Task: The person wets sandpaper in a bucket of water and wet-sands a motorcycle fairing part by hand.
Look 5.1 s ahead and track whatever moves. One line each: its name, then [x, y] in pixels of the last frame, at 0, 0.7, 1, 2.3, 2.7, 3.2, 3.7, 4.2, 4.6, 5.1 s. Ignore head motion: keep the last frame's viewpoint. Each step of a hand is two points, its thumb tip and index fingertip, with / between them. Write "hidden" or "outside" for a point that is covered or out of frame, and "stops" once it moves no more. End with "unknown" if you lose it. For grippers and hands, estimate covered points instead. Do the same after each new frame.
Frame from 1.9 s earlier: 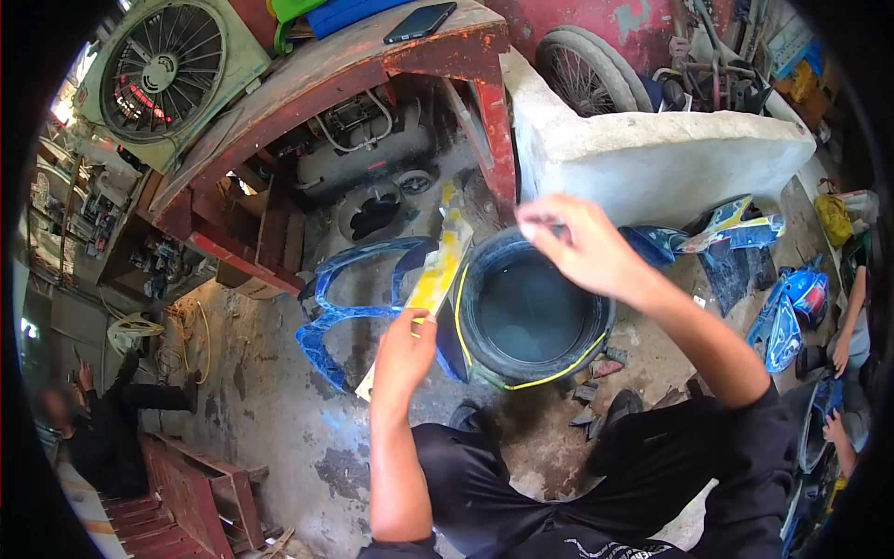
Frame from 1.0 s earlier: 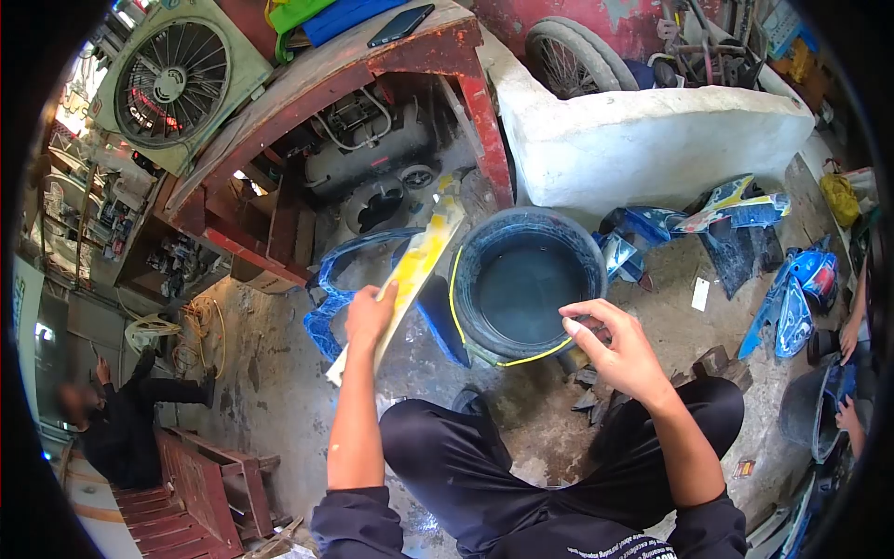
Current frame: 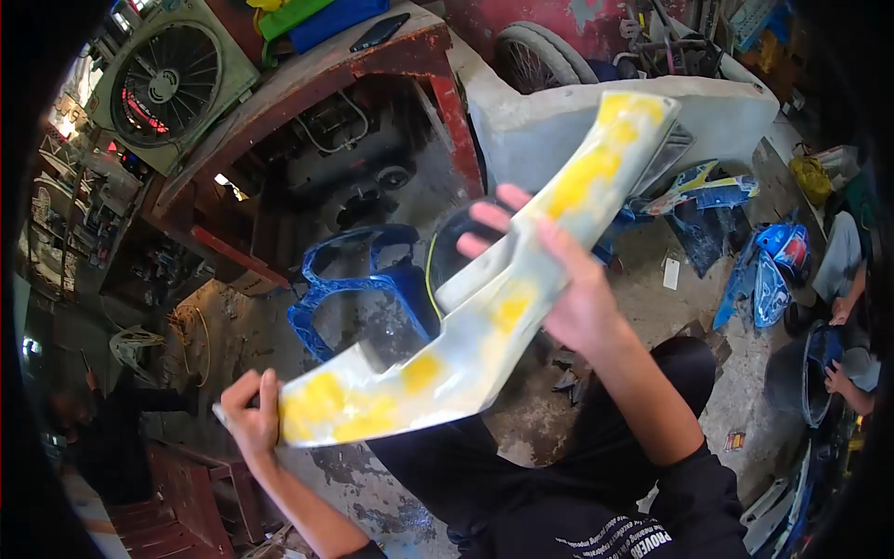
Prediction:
yellow and grey motorcycle fairing panel: [506, 296] [750, 350] [719, 341] [683, 312] [677, 314] [660, 272] [664, 277] [674, 280] [680, 296] [682, 299]
folded piece of sandpaper: hidden hidden hidden [562, 330] [525, 323] [505, 284] [515, 287] [518, 289] [557, 317] [576, 344]
left hand: [270, 371]/[272, 389] [530, 348]/[523, 352] [561, 371]/[557, 371] [555, 326]/[557, 318] [530, 310]/[512, 298] [508, 290]/[501, 282] [512, 295]/[511, 293] [516, 294]/[519, 280] [554, 319]/[557, 297] [568, 365]/[577, 329]
right hand: [549, 215]/[496, 197] [831, 274]/[804, 208] [745, 289]/[730, 250] [686, 299]/[682, 269] [704, 294]/[690, 264] [688, 241]/[671, 221] [695, 250]/[685, 226] [696, 243]/[693, 217] [704, 268]/[715, 235] [690, 280]/[715, 242]

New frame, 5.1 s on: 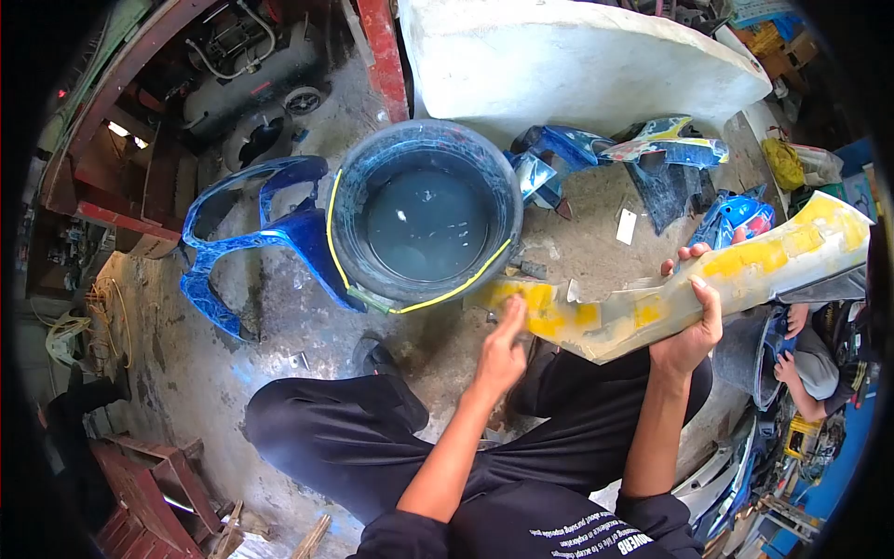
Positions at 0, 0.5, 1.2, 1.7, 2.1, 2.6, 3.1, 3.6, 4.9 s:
yellow and grey motorcycle fairing panel: [677, 299] [680, 294] [676, 306] [680, 318] stops
folded piece of sandpaper: [521, 319] [539, 311] [521, 316] [516, 319] [540, 321] [502, 312] [539, 325] [506, 315] [524, 318]
left hand: [510, 344]/[523, 300] [532, 348]/[550, 303] [517, 344]/[535, 301] [513, 338]/[520, 293] [531, 343]/[547, 299] [504, 327]/[511, 282] [530, 344]/[545, 297] [504, 332]/[505, 288] [519, 331]/[531, 290]
right hand: [697, 282]/[728, 234] [703, 280]/[728, 231] [701, 287]/[728, 232] [704, 303]/[727, 244] [701, 313]/[724, 247] [701, 322]/[725, 246] [704, 322]/[723, 244] stops

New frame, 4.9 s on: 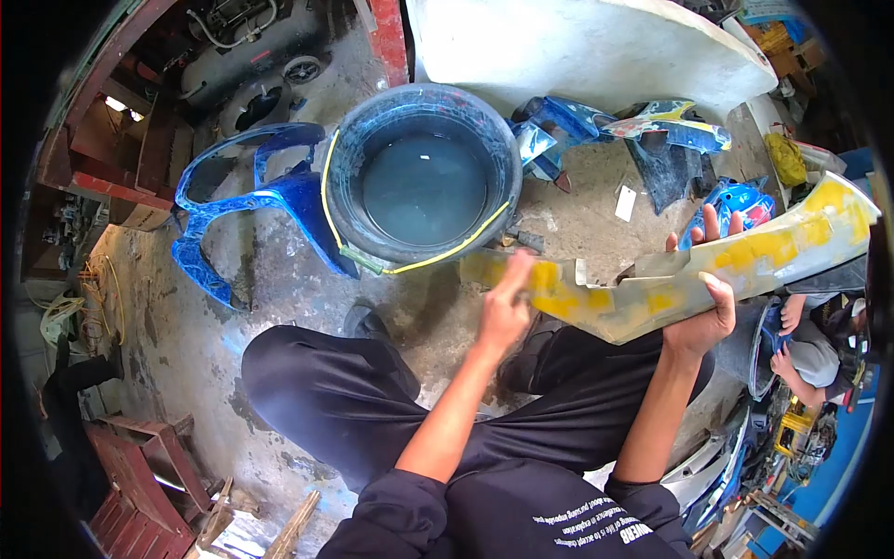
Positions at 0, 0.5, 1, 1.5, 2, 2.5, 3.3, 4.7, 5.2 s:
yellow and grey motorcycle fairing panel: [686, 282] [686, 284] [686, 284] [684, 283] [683, 271] [680, 278] [686, 292] [695, 303] [705, 318]
folded piece of sandpaper: [521, 282] [525, 284] [502, 285] [533, 289] [515, 285] [536, 297] [508, 296] [561, 346] [546, 263]
left hand: [515, 296]/[529, 254] [517, 304]/[529, 259] [502, 300]/[513, 256] [518, 307]/[531, 261] [510, 305]/[529, 262] [523, 333]/[552, 287] [503, 325]/[514, 272] [553, 388]/[576, 324] [522, 312]/[557, 244]
right hand: [713, 280]/[731, 213] [713, 279]/[730, 216] [714, 277]/[732, 216] [712, 270]/[725, 214] [637, 281]/[661, 242] [685, 283]/[671, 234] [684, 303]/[679, 249] [729, 300]/[697, 240] [724, 330]/[723, 263]

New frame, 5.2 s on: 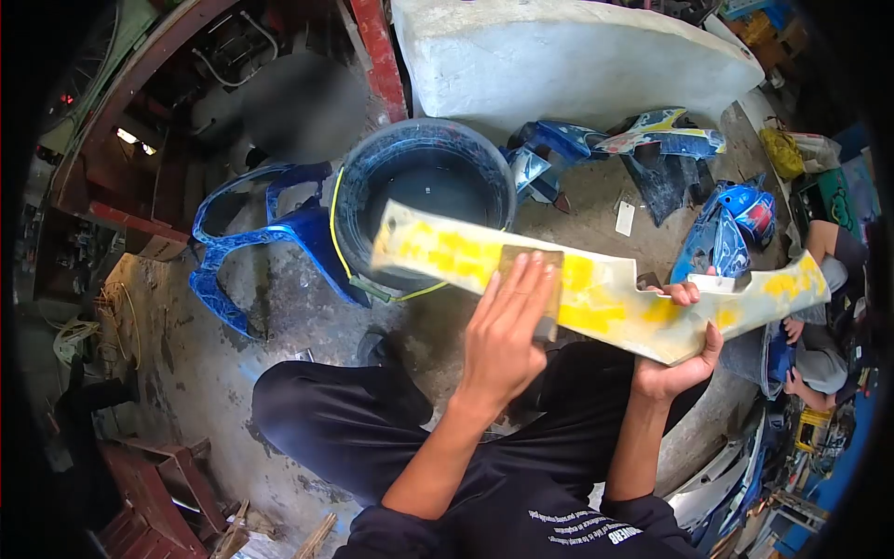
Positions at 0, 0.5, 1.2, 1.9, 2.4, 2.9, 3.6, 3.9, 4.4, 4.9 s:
folded piece of sandpaper: [535, 282] [527, 283] [537, 297] [540, 298] [535, 297] [535, 295] [524, 291] [501, 282] [516, 291] [539, 313]
left hand: [516, 329]/[543, 264] [514, 323]/[538, 266] [525, 335]/[549, 281] [530, 331]/[547, 283] [527, 329]/[545, 280] [525, 338]/[549, 285] [515, 324]/[535, 282] [496, 315]/[509, 267] [514, 331]/[528, 278] [529, 343]/[542, 293]
right hand: [713, 331]/[709, 266] [687, 337]/[705, 274] [688, 332]/[699, 265] [683, 330]/[693, 267] stops

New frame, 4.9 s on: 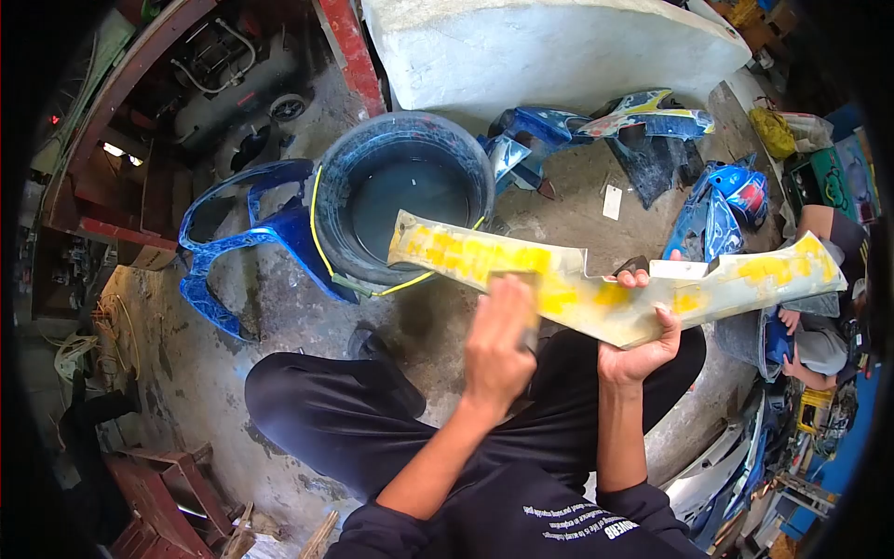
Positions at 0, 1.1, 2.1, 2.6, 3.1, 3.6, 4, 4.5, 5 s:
folded piece of sandpaper: [517, 302] [497, 299] [530, 315] [532, 313] [489, 290] [490, 290] [481, 274] [477, 267] [540, 280]
left hand: [509, 333]/[519, 281] [495, 333]/[500, 280] [514, 343]/[536, 295] [522, 345]/[542, 298] [488, 320]/[492, 273] [490, 322]/[504, 279] [477, 315]/[493, 263] [465, 305]/[484, 246] [511, 322]/[550, 265]

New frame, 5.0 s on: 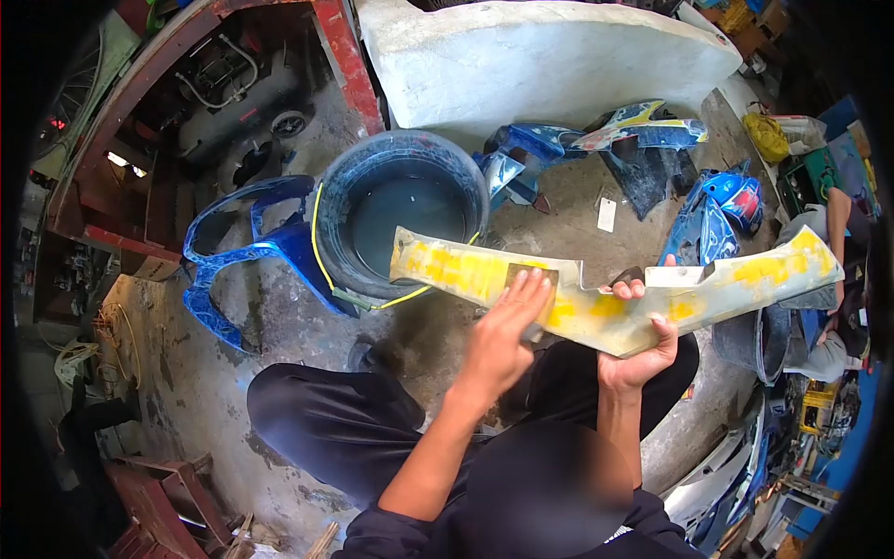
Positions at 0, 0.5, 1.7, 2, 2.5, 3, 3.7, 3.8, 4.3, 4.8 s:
yellow and grey motorcycle fairing panel: [664, 307] [664, 309] [661, 305] [662, 304] [663, 304] [660, 305] [654, 307] [652, 306] [644, 302] [643, 299]
folded piece of sandpaper: [532, 291] [509, 280] [496, 299] [498, 301] [466, 285] [482, 292] [481, 288] [527, 308] [455, 279] [512, 296]
left hand: [504, 332]/[541, 276] [496, 319]/[521, 261] [481, 334]/[506, 288] [480, 335]/[508, 292] [461, 319]/[476, 273] [479, 318]/[493, 279] [469, 322]/[477, 270] [508, 346]/[536, 300] [458, 305]/[462, 262] [490, 331]/[519, 282]
right hand: [658, 323]/[663, 258] [659, 325]/[666, 254] [663, 321]/[668, 255] [662, 318]/[667, 258] [662, 315]/[668, 259] [658, 316]/[664, 259] [650, 319]/[659, 261] [648, 320]/[657, 261] [636, 315]/[650, 253] [637, 312]/[648, 249]

